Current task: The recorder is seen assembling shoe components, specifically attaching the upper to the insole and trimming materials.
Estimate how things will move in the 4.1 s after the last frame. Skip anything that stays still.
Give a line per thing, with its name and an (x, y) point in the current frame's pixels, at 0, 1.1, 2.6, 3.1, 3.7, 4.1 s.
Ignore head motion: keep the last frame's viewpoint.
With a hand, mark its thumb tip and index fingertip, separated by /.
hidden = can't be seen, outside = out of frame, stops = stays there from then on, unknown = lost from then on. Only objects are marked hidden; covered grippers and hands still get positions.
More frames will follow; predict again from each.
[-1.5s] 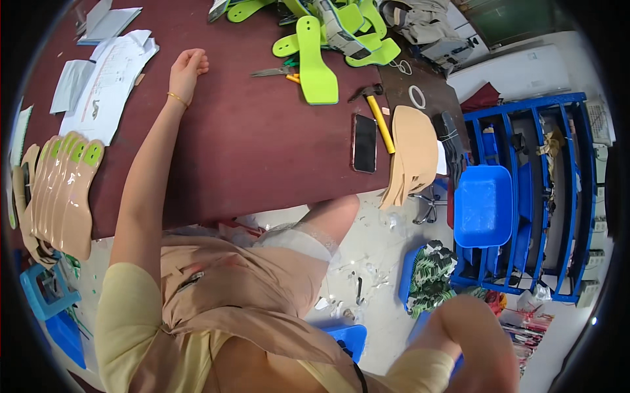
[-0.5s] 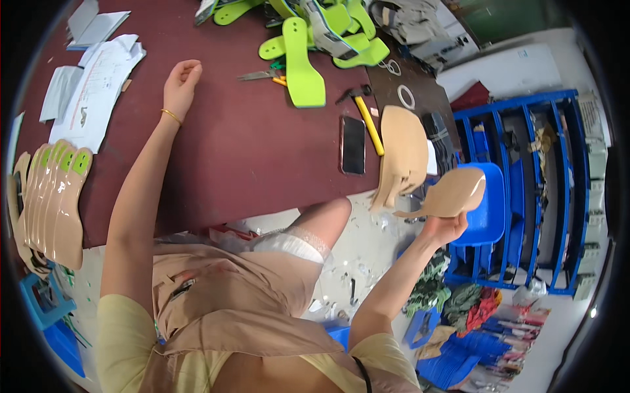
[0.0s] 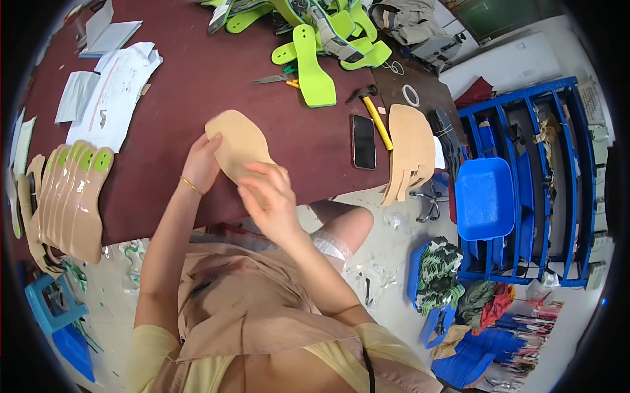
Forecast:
beige leather insole cover: (242, 150) (240, 158) (224, 206) (220, 216) (226, 205) (241, 173)
green insole board with white and black underside: (313, 72) (305, 119) (201, 209) (205, 231) (200, 216) (211, 205)
left hand: (219, 131)/(231, 127) (216, 127)/(231, 123) (223, 180)/(241, 163) (221, 175)/(243, 165) (226, 157)/(246, 159) (244, 206)/(255, 206)
right hand: (247, 192)/(246, 182) (348, 96)/(345, 101) (252, 217)/(270, 217) (258, 221)/(248, 194) (259, 201)/(258, 173) (272, 180)/(271, 159)

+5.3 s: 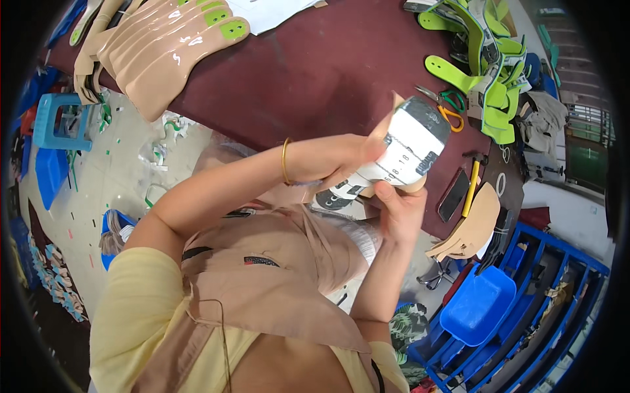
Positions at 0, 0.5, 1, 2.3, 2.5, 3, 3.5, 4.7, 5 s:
beige leather insole cover: (379, 133) (345, 127) (324, 157) (365, 184) (360, 183) (360, 178) (331, 163) (367, 131) (386, 159)
green insole board with white and black underside: (386, 162) (365, 137) (341, 182) (351, 175) (348, 172) (333, 186) (344, 137) (363, 138) (372, 162)
left hand: (385, 123)/(403, 140) (378, 143)/(382, 148) (337, 197)/(352, 195) (359, 137)/(380, 162) (358, 139)/(368, 163) (353, 148)/(361, 168) (334, 97)/(359, 127) (353, 131)/(354, 114) (359, 160)/(353, 139)
right hand: (376, 181)/(384, 158) (363, 185)/(375, 161) (406, 167)/(375, 150) (400, 188)/(361, 188) (386, 181)/(354, 192) (348, 176)/(336, 190) (332, 180)/(355, 148) (383, 146)/(394, 145) (424, 179)/(425, 173)

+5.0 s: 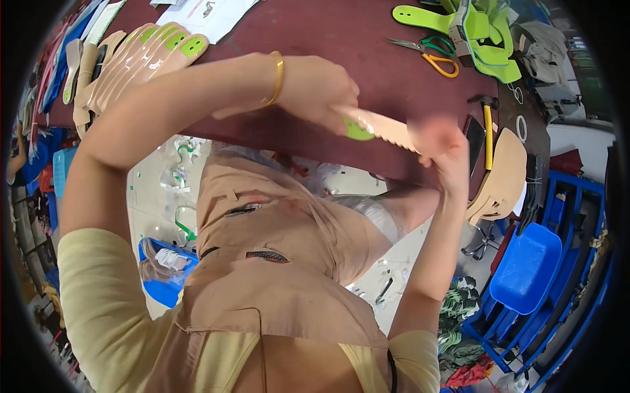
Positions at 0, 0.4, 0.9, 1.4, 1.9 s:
beige leather insole cover: (369, 121) (332, 141) (227, 97) (224, 96) (221, 103)
green insole board with white and black underside: (354, 128) (314, 148) (323, 130) stops
left hand: (338, 129)/(330, 110) (299, 146)/(282, 129) (302, 122)/(318, 115) (302, 125)/(312, 117) (301, 130)/(307, 121)
right hand: (419, 133)/(420, 126) (389, 145)/(391, 142) (277, 181)/(271, 165) (333, 123)/(331, 122) (330, 118)/(327, 125)

